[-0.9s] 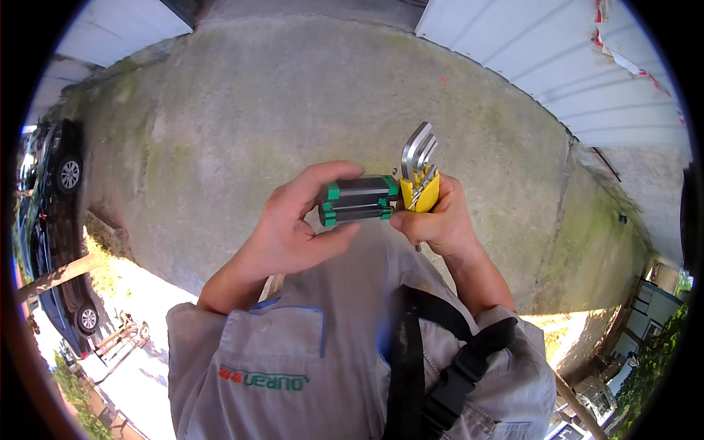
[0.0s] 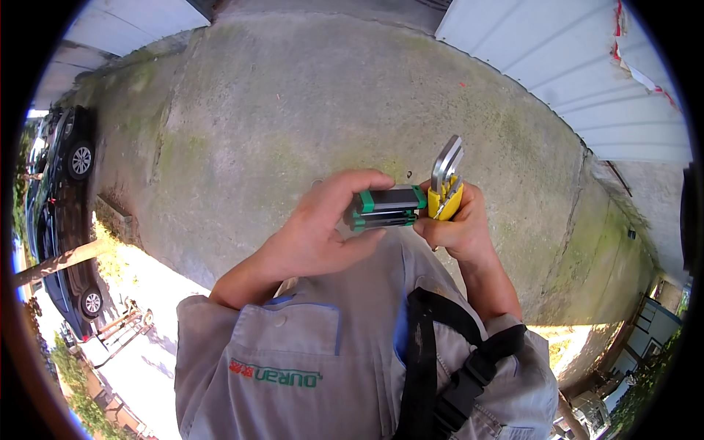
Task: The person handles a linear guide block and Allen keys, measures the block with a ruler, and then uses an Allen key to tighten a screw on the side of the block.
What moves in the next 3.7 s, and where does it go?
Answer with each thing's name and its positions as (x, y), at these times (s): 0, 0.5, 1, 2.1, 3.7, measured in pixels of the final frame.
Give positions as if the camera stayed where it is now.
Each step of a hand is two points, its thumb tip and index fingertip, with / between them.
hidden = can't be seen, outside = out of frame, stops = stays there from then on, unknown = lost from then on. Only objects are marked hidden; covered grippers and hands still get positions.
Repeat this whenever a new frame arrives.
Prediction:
linear guide block with green ends: (387, 208) (377, 178) (267, 58) outside hidden
Allen key set in yellow holder: (444, 194) (445, 172) (338, 39) outside hidden
left hand: (374, 232)/(381, 179) (369, 207)/(364, 145) (270, 76)/(256, 47) outside unknown
right hand: (418, 224)/(422, 201) (413, 203)/(413, 171) (315, 61)/(325, 51) outside unknown

